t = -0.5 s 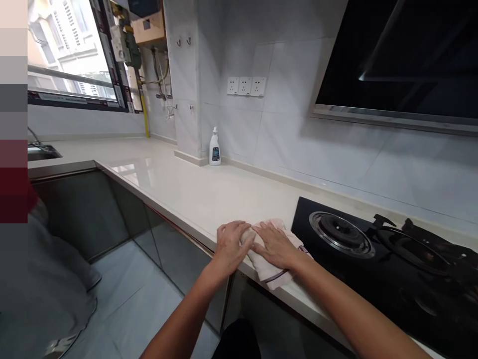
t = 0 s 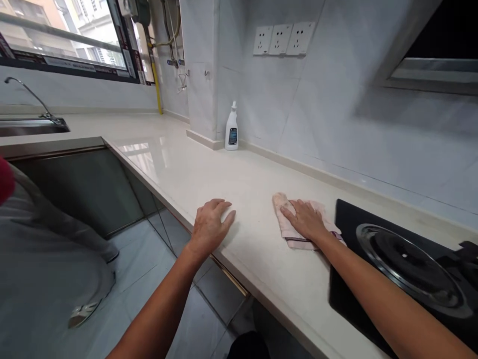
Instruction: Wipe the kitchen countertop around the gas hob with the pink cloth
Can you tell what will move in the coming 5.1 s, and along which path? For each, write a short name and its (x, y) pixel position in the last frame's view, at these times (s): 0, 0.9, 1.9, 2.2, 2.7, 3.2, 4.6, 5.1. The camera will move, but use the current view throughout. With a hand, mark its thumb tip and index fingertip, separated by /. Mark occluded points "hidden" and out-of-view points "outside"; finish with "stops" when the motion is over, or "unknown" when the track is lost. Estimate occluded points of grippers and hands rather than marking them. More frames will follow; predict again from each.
pink cloth with purple stripe: (301, 221) (237, 203) (283, 249) (288, 210) (313, 207) (297, 247) outside outside
left hand: (232, 212)/(232, 207) (234, 211)/(228, 200) (254, 216)/(259, 217) (257, 222)/(256, 216) (256, 222)/(255, 219) (256, 222)/(255, 218) outside outside
right hand: (282, 207)/(288, 203) (213, 202)/(218, 192) (257, 243)/(255, 223) (273, 200)/(274, 193) (298, 194)/(304, 192) (276, 236)/(282, 221) outside unknown

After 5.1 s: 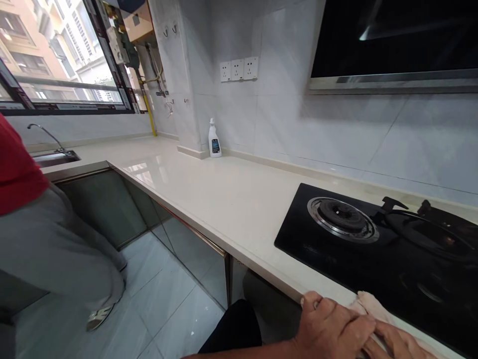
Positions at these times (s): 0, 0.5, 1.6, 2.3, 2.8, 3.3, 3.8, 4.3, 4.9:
pink cloth with purple stripe: (322, 288) (298, 270) (262, 263) (339, 308) (310, 311) (271, 287) (266, 253) (269, 258) (261, 250)
left hand: outside/(372, 323) (287, 295)/(288, 270) (232, 255)/(238, 244) (320, 320)/(323, 300) (275, 275)/(286, 275) (261, 242)/(270, 243) (258, 218)/(264, 215) (279, 266)/(273, 239) (261, 245)/(257, 234)

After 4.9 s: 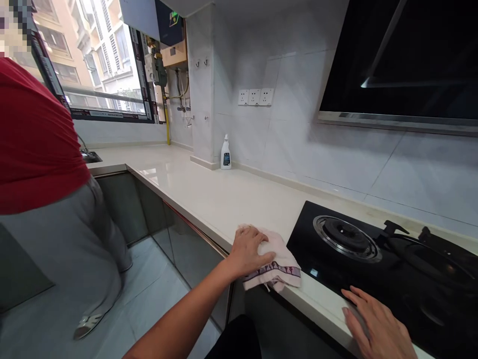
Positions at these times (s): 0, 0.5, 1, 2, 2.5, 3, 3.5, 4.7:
pink cloth with purple stripe: (270, 259) (233, 226) (253, 249) (245, 244) (239, 239) (240, 242) (240, 243) (318, 294)
left hand: (271, 254)/(268, 243) (234, 220)/(232, 215) (258, 251)/(256, 243) (242, 241)/(242, 234) (233, 236)/(233, 229) (235, 241)/(233, 232) (235, 241)/(233, 232) (342, 329)/(331, 296)

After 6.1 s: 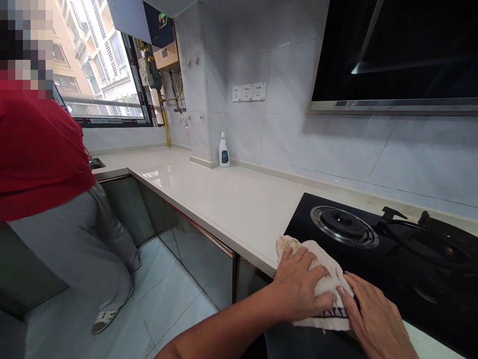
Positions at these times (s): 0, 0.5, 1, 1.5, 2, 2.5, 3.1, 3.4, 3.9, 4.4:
pink cloth with purple stripe: (317, 280) (315, 279) (313, 283) (313, 283) (312, 279) (313, 251) (333, 277) (371, 270) (301, 258) (348, 288)
left hand: (335, 299)/(326, 275) (333, 303)/(324, 274) (286, 241)/(286, 232) (286, 241)/(288, 240) (286, 239)/(286, 236) (285, 235)/(282, 220) (287, 237)/(286, 230) (288, 238)/(287, 231) (285, 234)/(282, 221) (286, 236)/(284, 223)
right hand: (342, 296)/(341, 279) (339, 299)/(340, 278) (339, 295)/(341, 279) (338, 294)/(340, 279) (295, 269)/(294, 251) (303, 233)/(303, 226) (316, 261)/(316, 242) (356, 250)/(360, 241) (284, 246)/(289, 229) (330, 273)/(328, 250)

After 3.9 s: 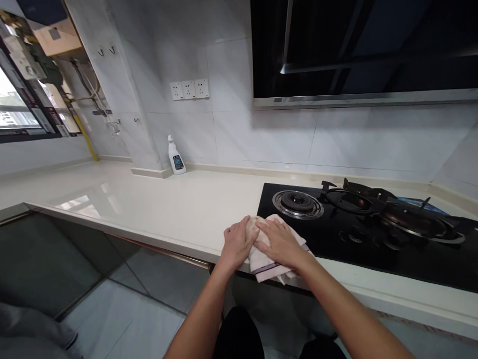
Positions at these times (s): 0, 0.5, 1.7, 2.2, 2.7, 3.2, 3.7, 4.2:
pink cloth with purple stripe: (273, 246) (312, 258) (312, 233) (268, 251) (302, 262) (382, 282) (272, 260) (267, 260)
left hand: (255, 230)/(250, 218) (257, 232)/(252, 220) (260, 234)/(257, 225) (253, 229)/(250, 219) stops
right hand: (257, 241)/(258, 224) (298, 251)/(292, 231) (296, 223)/(298, 213) (248, 244)/(249, 227) (289, 253)/(282, 236) (358, 272)/(352, 247) (247, 266)/(250, 238) (244, 274)/(246, 243)

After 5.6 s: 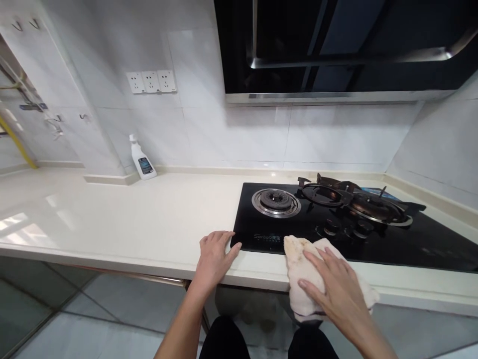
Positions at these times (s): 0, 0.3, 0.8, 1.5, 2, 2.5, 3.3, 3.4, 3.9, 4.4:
pink cloth with purple stripe: (321, 278) (311, 276) (312, 281) (278, 257) (286, 255) (290, 252) (231, 248) (233, 248) (285, 263) (283, 267)
left hand: (237, 244)/(236, 236) (237, 244)/(236, 236) (236, 243)/(235, 236) (236, 243)/(235, 236) (271, 244)/(271, 232) (305, 248)/(299, 233) (233, 240)/(232, 230) (235, 241)/(233, 231) (303, 271)/(291, 247) (297, 278)/(289, 254)
right hand: (302, 279)/(304, 255) (291, 278)/(295, 257) (299, 272)/(298, 260) (282, 251)/(277, 238) (314, 247)/(312, 237) (315, 248)/(310, 238) (314, 252)/(310, 240) stops

